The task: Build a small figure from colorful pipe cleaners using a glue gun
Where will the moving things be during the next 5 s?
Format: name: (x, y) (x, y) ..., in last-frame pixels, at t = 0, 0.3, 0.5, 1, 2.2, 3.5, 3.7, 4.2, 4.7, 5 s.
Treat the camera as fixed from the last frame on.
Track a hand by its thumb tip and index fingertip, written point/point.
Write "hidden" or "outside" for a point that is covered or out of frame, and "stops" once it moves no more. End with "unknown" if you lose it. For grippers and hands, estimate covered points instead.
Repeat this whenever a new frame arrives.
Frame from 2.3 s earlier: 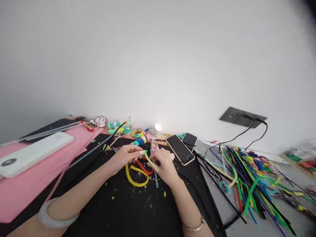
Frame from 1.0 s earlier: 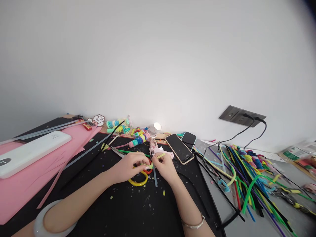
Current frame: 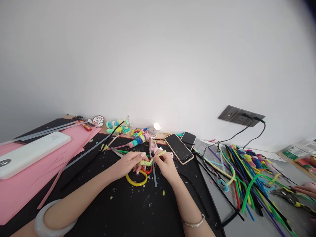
pale yellow and green pipe cleaner coil: (147, 163) (146, 163) (146, 163) (148, 164) (147, 166) (147, 155) (146, 154) (145, 153) (146, 152) (132, 135)
left hand: (146, 153)/(148, 164) (142, 147)/(144, 151) (143, 150)/(141, 157) (150, 163)/(146, 167) (150, 166)/(146, 171) (146, 154)/(144, 160) (145, 152)/(142, 159) (145, 151)/(144, 155) (145, 152)/(147, 152) (132, 137)/(133, 135)
right hand: (152, 154)/(155, 162) (153, 153)/(156, 161) (153, 153)/(156, 161) (152, 155)/(155, 163) (151, 156)/(155, 164) (155, 155)/(149, 150) (151, 155)/(146, 155) (151, 156)/(144, 157) (153, 155)/(149, 155) (150, 159)/(149, 155)

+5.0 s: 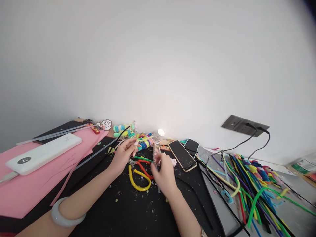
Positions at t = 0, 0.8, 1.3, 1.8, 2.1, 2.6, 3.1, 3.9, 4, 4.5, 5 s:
pale yellow and green pipe cleaner coil: (139, 140) (125, 137) (133, 141) (135, 144) (137, 149) (137, 151) (136, 152) (137, 151) (136, 151) (136, 156) (144, 162)
scissors with red and yellow handles: (140, 172) (154, 159) (155, 160) (152, 162) (153, 162) (152, 162) (153, 161) (153, 161) (154, 161) (148, 163) (140, 177)
left hand: (139, 143)/(139, 140) (126, 136)/(123, 136) (133, 142)/(132, 140) (134, 144)/(133, 141) (137, 147)/(135, 147) (137, 149)/(136, 149) (138, 151)/(135, 150) (139, 149)/(135, 149) (139, 149)/(136, 150) (138, 150)/(138, 153) (145, 159)/(147, 158)
right hand: (154, 165)/(154, 161) (162, 169)/(161, 165) (156, 165)/(159, 164) (152, 168)/(155, 169) (152, 168)/(156, 168) (152, 166)/(156, 165) (153, 166)/(156, 166) (155, 167)/(157, 169) (156, 166)/(158, 169) (151, 170)/(150, 161) (147, 166)/(144, 163)

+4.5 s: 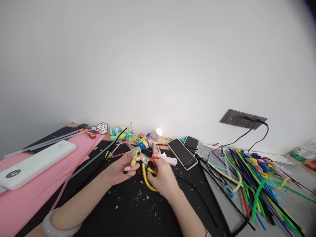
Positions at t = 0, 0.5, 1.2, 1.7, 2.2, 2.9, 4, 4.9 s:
pale yellow and green pipe cleaner coil: (134, 159) (142, 165) (148, 162) (149, 160) (147, 160) (148, 167) (148, 160) (149, 159)
scissors with red and yellow handles: (147, 165) (140, 180) stops
left hand: (135, 152)/(136, 156) (144, 161)/(146, 160) (150, 162)/(147, 159) (149, 161)/(146, 159) (148, 163)/(146, 161) (149, 169)/(151, 160) (149, 162)/(145, 156) (147, 159)/(145, 160)
right hand: (151, 171)/(150, 162) (147, 168)/(143, 165) (154, 162)/(151, 163) (156, 161)/(151, 159) (155, 161)/(152, 161) (157, 161)/(154, 158) (156, 161)/(152, 159) (152, 162)/(152, 162)

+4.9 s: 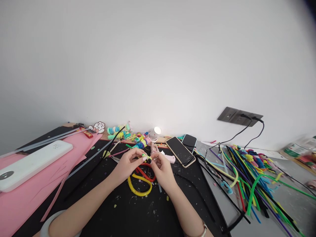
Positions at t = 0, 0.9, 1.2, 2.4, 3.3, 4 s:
pale yellow and green pipe cleaner coil: (147, 158) (151, 160) (151, 161) (154, 161) (154, 164) (154, 161)
left hand: (146, 158)/(143, 159) (144, 158)/(148, 162) stops
right hand: (151, 161)/(150, 160) (152, 158)/(153, 159) (152, 159)/(154, 161) (149, 161)/(151, 164) (150, 167)/(151, 168) (150, 165)/(151, 165)

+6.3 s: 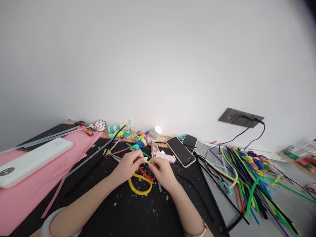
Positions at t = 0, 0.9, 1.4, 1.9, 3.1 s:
pale yellow and green pipe cleaner coil: (147, 161) (156, 150) (157, 151) (147, 167) (146, 170)
multicolored striped pipe cleaner figure: (142, 143) (142, 141) (127, 125) (136, 137) hidden
left hand: (147, 157)/(140, 165) (137, 145)/(139, 141) (129, 131)/(127, 125) (135, 141)/(138, 139) unknown
right hand: (149, 165)/(150, 170) (159, 155)/(158, 161) (160, 155)/(156, 156) (151, 161)/(146, 158) (155, 159)/(152, 154)

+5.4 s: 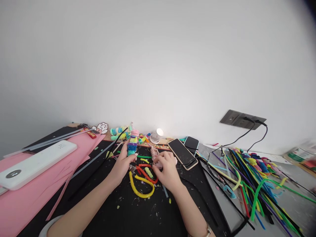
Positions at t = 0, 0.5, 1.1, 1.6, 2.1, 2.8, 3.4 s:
pale yellow and green pipe cleaner coil: (149, 172) (150, 160) stops
multicolored striped pipe cleaner figure: hidden (135, 145) (145, 152) (146, 155) (147, 155) stops

